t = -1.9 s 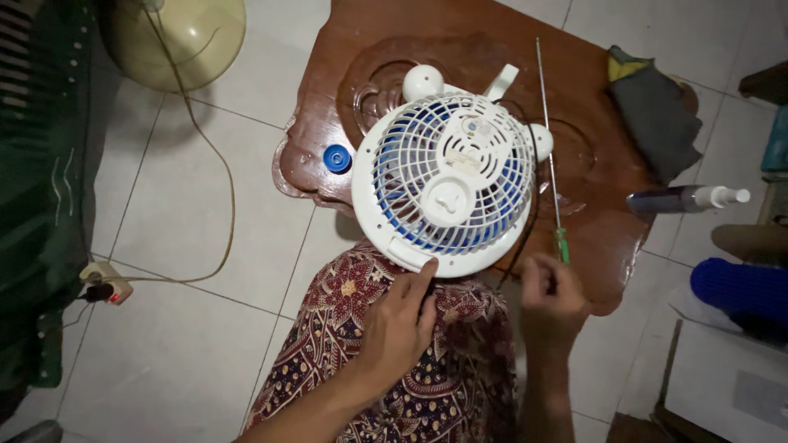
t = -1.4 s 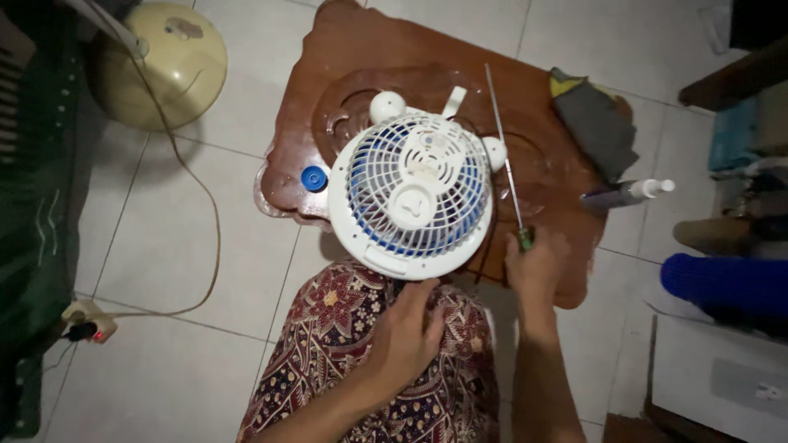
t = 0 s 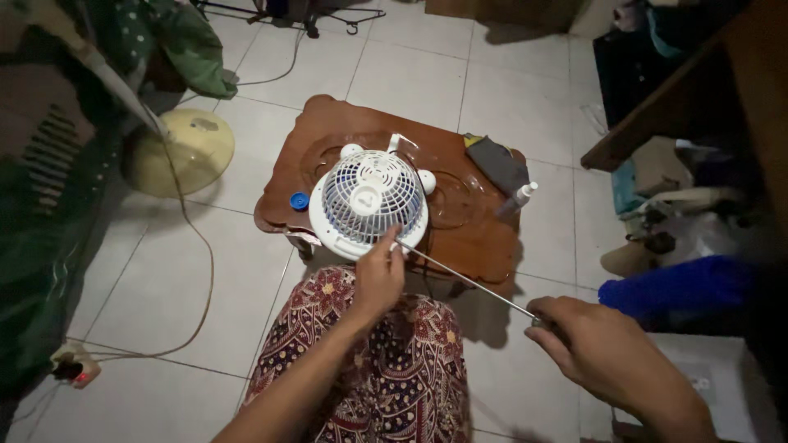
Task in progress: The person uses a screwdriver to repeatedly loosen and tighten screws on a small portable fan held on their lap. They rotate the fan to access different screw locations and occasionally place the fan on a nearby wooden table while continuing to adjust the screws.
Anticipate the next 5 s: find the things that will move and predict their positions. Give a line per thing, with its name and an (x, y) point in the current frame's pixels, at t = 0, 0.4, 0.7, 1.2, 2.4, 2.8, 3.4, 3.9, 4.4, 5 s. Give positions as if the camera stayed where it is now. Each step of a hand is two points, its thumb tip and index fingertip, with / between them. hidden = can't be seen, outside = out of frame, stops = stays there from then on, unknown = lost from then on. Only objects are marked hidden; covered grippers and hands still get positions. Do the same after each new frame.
small white and blue fan: (368, 203) (368, 203) (368, 203) (374, 222) (350, 201) (336, 209) (335, 220) (349, 229) (353, 259) (337, 299)
long green-handled screwdriver: (495, 295) (498, 281) (477, 298) (468, 271) (497, 356) (482, 352) (472, 346) (470, 326) (488, 329) (488, 319)
left hand: (398, 244)/(397, 220) (400, 273)/(401, 255) (368, 283)/(364, 264) (367, 266)/(356, 260) (333, 259)/(322, 233) (321, 266)/(310, 240) (318, 273)/(301, 242) (315, 268)/(313, 233) (317, 273)/(316, 244) (318, 262)/(306, 251)
right hand: (526, 332)/(530, 310) (540, 304)/(557, 288) (557, 330)/(565, 324) (533, 334)/(533, 324) (546, 397)/(554, 389) (547, 394)/(557, 385) (536, 389)/(541, 374) (553, 366)/(534, 331) (563, 363)/(552, 325) (576, 351)/(573, 316)

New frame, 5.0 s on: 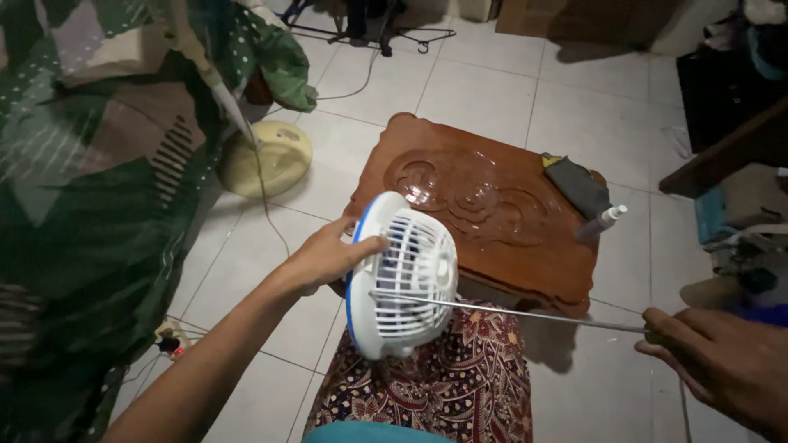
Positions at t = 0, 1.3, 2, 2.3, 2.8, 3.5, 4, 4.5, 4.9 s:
small white and blue fan: (400, 277) (423, 297) (432, 302) (427, 301) (425, 298) (429, 289) (429, 283) (428, 283) (434, 281)
long green-handled screwdriver: (548, 317) (569, 350) (583, 347) (579, 352) (575, 343) (562, 359) (545, 341) (534, 338) (558, 344)
left hand: (383, 242)/(370, 233) (410, 250)/(396, 239) (409, 344)/(378, 264) (404, 337)/(378, 264) (402, 332)/(381, 264) (400, 317)/(387, 248) (398, 309)/(385, 239) (400, 307)/(387, 239) (401, 305)/(393, 239)
right hand: (649, 360)/(646, 323) (680, 386)/(686, 393) (698, 392)/(695, 365) (700, 400)/(700, 371) (699, 397)/(697, 366) (688, 432)/(679, 400) (648, 397)/(664, 376) (663, 397)/(666, 372) (667, 399)/(672, 366)

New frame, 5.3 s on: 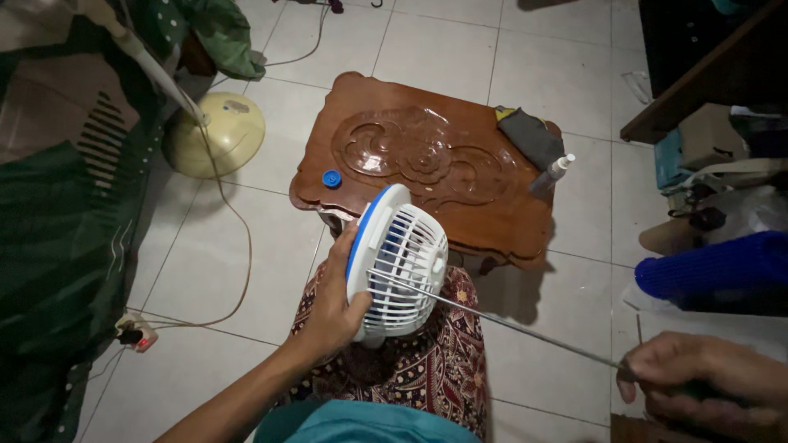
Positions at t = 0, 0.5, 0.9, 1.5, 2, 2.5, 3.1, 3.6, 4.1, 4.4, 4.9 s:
long green-handled screwdriver: (536, 335) (519, 313) (526, 319) (520, 327) (519, 317) (534, 331) (533, 327) (522, 323) (534, 331) (526, 332) (523, 323)
right hand: (633, 376)/(625, 373) (635, 368)/(635, 329) (619, 361)/(623, 359) (621, 389)/(630, 369) (617, 371)/(626, 347) (638, 352)/(640, 390) (641, 389)/(642, 340) (621, 374)/(625, 350) (636, 364)/(633, 371) (635, 391)/(631, 368) (617, 369)/(626, 351)

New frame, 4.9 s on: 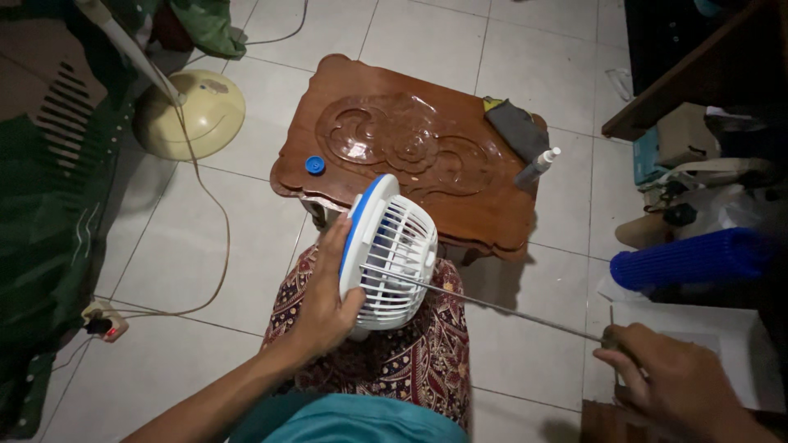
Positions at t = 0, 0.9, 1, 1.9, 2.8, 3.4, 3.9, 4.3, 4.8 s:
long green-handled screwdriver: (511, 314) (498, 301) (493, 300) (503, 312) (513, 324) (510, 303) (513, 322) (518, 312) (519, 331)
right hand: (600, 360)/(609, 343) (609, 343)/(613, 317) (597, 336)/(609, 315) (613, 369)/(616, 343) (610, 359)/(616, 382) (595, 343)/(610, 319) (605, 342)/(613, 380) (626, 368)/(625, 336) (612, 374)/(614, 393)

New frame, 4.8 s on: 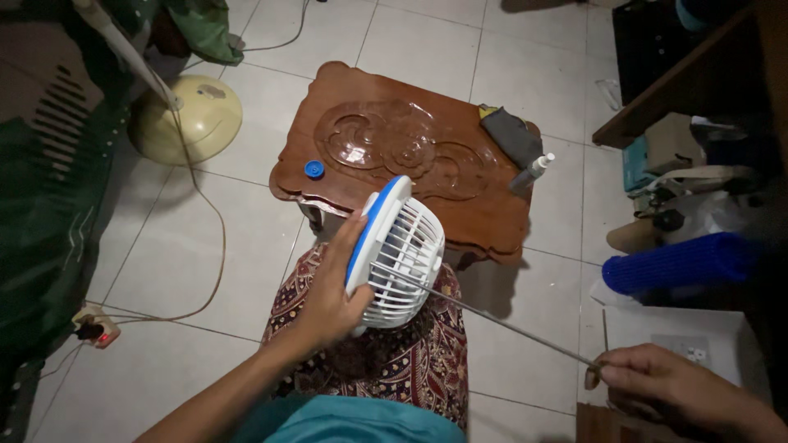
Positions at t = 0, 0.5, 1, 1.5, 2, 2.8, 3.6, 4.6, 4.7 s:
small white and blue fan: (394, 256) (377, 254) (373, 267) (366, 289) (336, 298) (313, 242) (315, 243) (345, 248) (349, 248)
long green-handled screwdriver: (515, 330) (523, 269) (479, 191) (441, 175) (381, 162) (433, 307) (441, 305) (508, 312) (510, 318)
left hand: (359, 286)/(360, 217) (364, 250)/(341, 204) (341, 274)/(325, 223) (324, 309)/(309, 254) (287, 275)/(293, 249) (260, 242)/(251, 219) (268, 246)/(258, 221) (313, 251)/(300, 213) (318, 252)/(305, 214)
right hand: (605, 370)/(606, 389) (582, 359)/(584, 354) (470, 272)/(463, 262) (438, 252)/(424, 247) (393, 263)/(397, 251) (482, 326)/(486, 316) (512, 332)/(518, 315) (597, 363)/(597, 339) (606, 371)/(605, 345)

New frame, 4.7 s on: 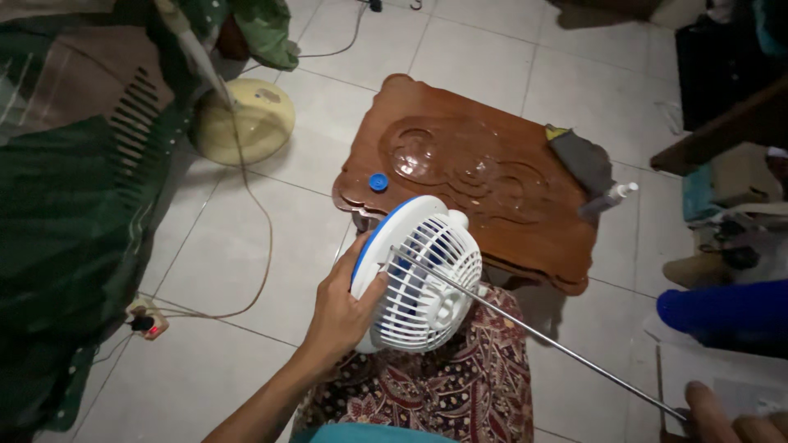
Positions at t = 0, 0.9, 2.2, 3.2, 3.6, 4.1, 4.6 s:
small white and blue fan: (416, 274) (450, 289) (458, 277) (455, 273) (466, 276) (460, 274) (466, 272)
long green-handled screwdriver: (566, 351) (574, 347) (564, 352) (562, 336) (580, 359) (579, 341) (579, 368)
left hand: (383, 277)/(370, 234) (419, 302)/(412, 241) (424, 304)/(418, 239) (417, 303)/(414, 239) (428, 312)/(427, 249) (422, 304)/(418, 242) (427, 310)/(426, 247)
right hand: (685, 425)/(681, 394) (685, 433)/(693, 389) (650, 421)/(646, 413) (665, 401)/(682, 373) (684, 407)/(669, 437) (679, 404)/(684, 375) (675, 414)/(669, 439)

